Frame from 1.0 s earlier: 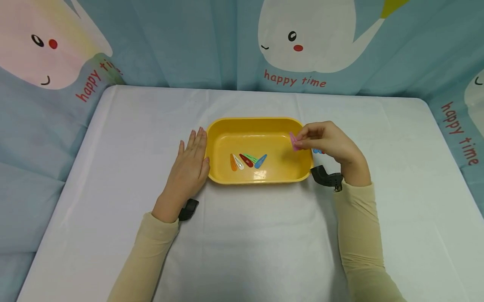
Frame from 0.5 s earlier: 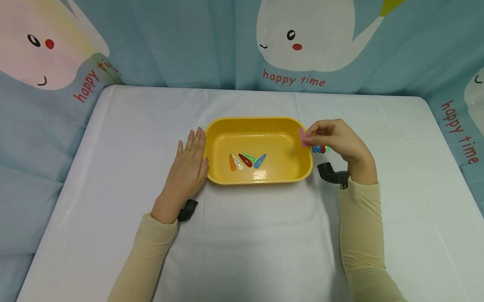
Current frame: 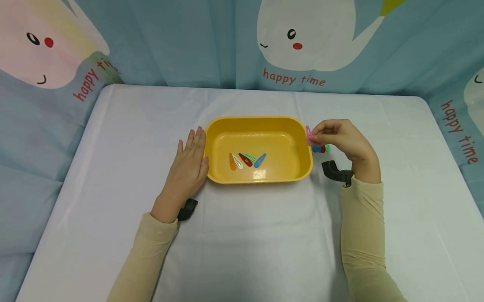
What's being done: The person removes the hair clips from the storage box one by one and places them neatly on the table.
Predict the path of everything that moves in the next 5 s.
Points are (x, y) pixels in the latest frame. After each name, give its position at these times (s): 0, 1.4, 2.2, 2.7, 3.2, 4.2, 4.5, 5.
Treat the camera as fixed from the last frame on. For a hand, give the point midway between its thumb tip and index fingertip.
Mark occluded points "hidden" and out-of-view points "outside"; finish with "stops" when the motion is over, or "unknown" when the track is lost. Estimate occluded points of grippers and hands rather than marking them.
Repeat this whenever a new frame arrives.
pink hair clip: (309, 136) (325, 134) (330, 138) (333, 141) stops
right hand: (309, 137) (323, 135) (330, 138) (332, 141) (331, 143) stops

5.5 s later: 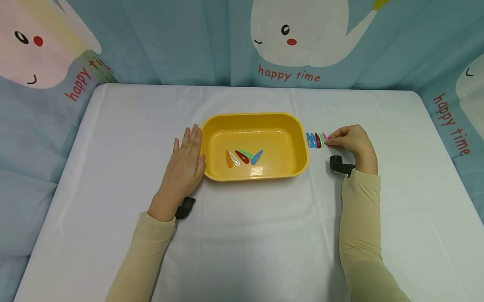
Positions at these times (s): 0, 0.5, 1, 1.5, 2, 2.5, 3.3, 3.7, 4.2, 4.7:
right hand: (325, 141) (324, 140) (325, 139) (327, 139) (328, 135) (324, 131) (286, 139) (268, 142) (259, 152) (257, 153)

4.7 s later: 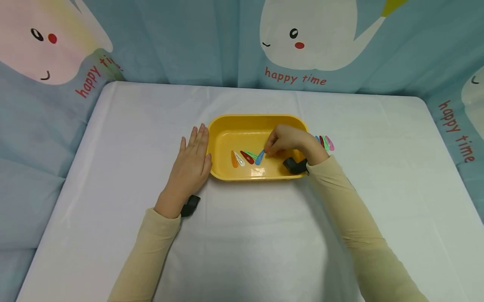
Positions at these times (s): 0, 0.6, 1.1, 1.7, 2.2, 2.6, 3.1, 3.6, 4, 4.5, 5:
blue hair clip: (260, 158) (256, 158) (256, 159) (258, 158) (257, 155) (259, 154) (262, 151) (271, 148) (283, 144) (295, 142) (309, 138)
right hand: (262, 154) (253, 152) (252, 157) (254, 157) (254, 154) (255, 152) (259, 149) (270, 147) (282, 143) (294, 142) (308, 139)

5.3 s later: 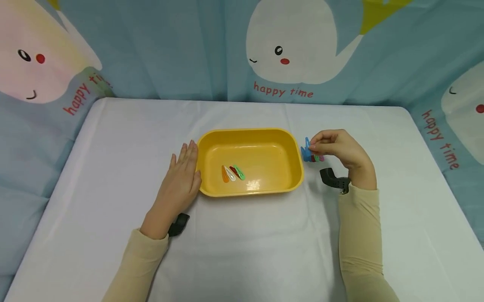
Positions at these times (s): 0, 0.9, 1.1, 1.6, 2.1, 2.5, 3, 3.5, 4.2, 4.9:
blue hair clip: (308, 146) (326, 150) (326, 152) (325, 152) stops
right hand: (307, 147) (325, 149) (325, 150) (323, 151) (322, 151) (323, 151) (323, 151) (322, 151) (324, 147) (321, 141)

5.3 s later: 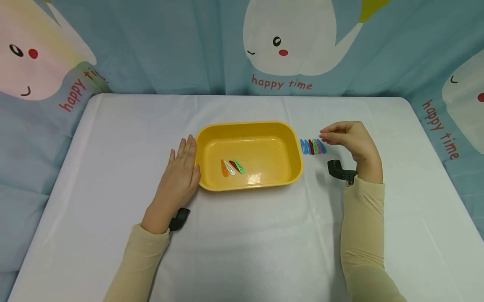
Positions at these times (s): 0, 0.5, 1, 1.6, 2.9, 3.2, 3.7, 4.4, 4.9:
right hand: (318, 133) (312, 133) (305, 135) (288, 139) (238, 152) (233, 156) (233, 162) stops

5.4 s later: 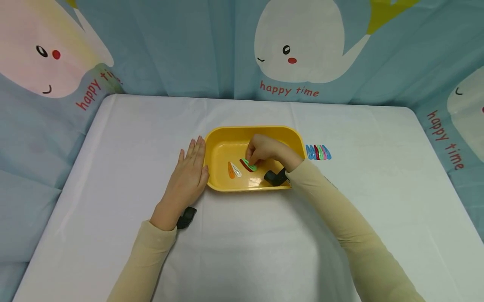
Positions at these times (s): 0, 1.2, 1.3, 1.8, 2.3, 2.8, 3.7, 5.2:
green hair clip: (251, 164) (259, 159) (260, 159) (264, 158) (274, 157) (283, 154) (297, 149) (309, 149)
right hand: (246, 164) (255, 158) (257, 158) (262, 157) (273, 156) (282, 154) (296, 149) (308, 147)

